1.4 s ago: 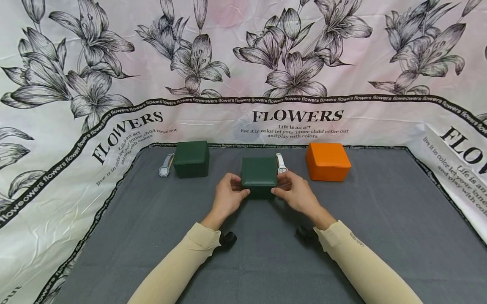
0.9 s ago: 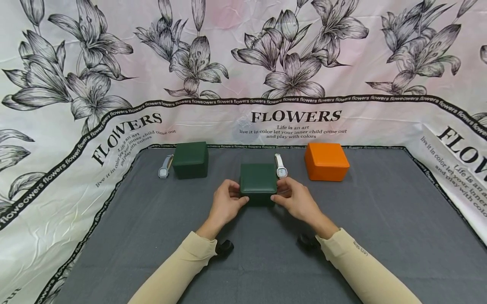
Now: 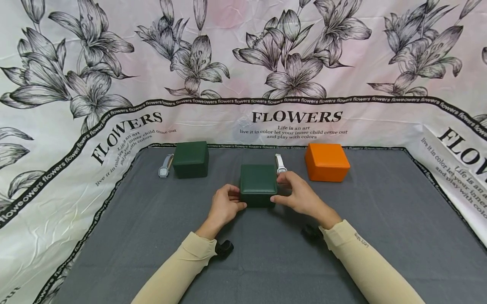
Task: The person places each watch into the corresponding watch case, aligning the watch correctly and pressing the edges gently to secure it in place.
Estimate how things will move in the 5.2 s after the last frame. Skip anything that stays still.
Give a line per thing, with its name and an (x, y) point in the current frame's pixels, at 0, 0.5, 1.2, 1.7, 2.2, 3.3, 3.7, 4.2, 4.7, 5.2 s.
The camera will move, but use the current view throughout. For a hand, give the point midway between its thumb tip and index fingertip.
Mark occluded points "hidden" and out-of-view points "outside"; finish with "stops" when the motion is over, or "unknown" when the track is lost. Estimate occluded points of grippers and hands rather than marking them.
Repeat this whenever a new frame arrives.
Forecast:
right hand: (279, 189) (276, 189) (275, 187) (274, 181) (275, 185) (275, 167) (272, 167) (272, 159) (271, 165) (272, 155)

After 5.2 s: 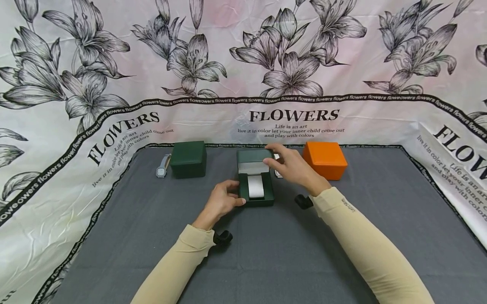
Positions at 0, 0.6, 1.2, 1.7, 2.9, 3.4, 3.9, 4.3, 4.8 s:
right hand: (270, 154) (270, 145) (271, 145) (276, 147) (273, 173) (272, 176) (277, 174) (283, 172) (285, 170)

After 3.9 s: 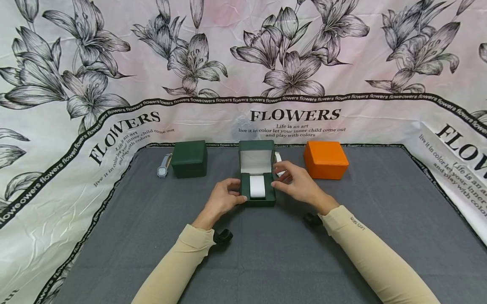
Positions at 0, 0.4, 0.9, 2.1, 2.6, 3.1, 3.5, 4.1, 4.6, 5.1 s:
white wristwatch: (280, 166) (280, 166) (280, 166) (281, 169) (280, 169) (280, 170) (283, 171) (287, 177) (282, 189) (280, 191)
left hand: (249, 189) (252, 184) (262, 184) (264, 187) (264, 186) (264, 184) (264, 182) (266, 184) (270, 185) (270, 187)
right hand: (278, 174) (284, 172) (286, 170) (288, 171) (288, 173) (288, 173) (289, 174) (293, 181) (289, 191) (287, 193)

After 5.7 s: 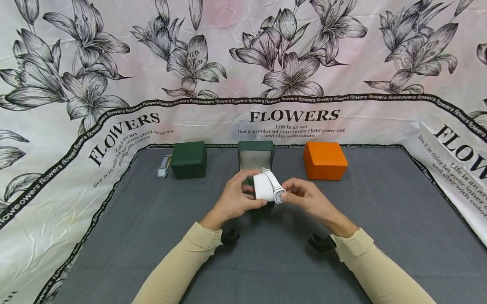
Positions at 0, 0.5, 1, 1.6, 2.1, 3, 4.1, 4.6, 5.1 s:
white wristwatch: (279, 193) (276, 194) (276, 188) (275, 185) (273, 185) (277, 198) (276, 204) stops

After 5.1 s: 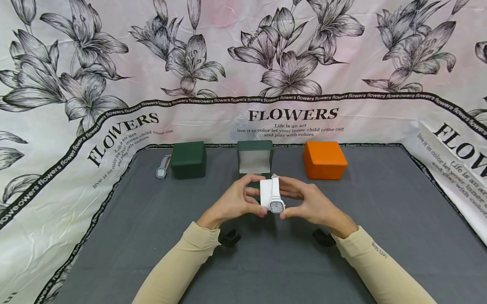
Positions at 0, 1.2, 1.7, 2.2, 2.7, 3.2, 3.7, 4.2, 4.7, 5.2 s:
white wristwatch: (276, 203) (275, 205) (278, 207) (279, 197) (278, 194) (277, 192) (273, 188) (266, 184) (259, 181) (258, 181)
white watch cushion: (269, 193) (271, 196) (272, 200) (273, 193) (273, 193) (272, 192) (269, 188) (264, 185) (258, 183) (256, 183)
left hand: (272, 195) (273, 195) (276, 201) (275, 193) (276, 193) (275, 191) (272, 187) (266, 183) (259, 180) (259, 181)
right hand: (283, 196) (278, 201) (284, 192) (283, 196) (282, 195) (282, 189) (283, 183) (277, 178) (269, 179) (267, 180)

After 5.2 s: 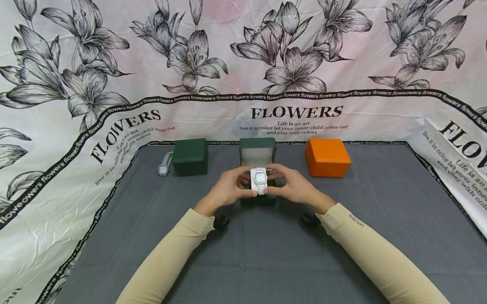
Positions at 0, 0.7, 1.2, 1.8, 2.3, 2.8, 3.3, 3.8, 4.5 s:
left hand: (261, 180) (262, 185) (260, 182) (255, 182) (252, 192) stops
right hand: (270, 178) (268, 184) (268, 183) (273, 179) (278, 144) (276, 142) (276, 149) (277, 156) (278, 171)

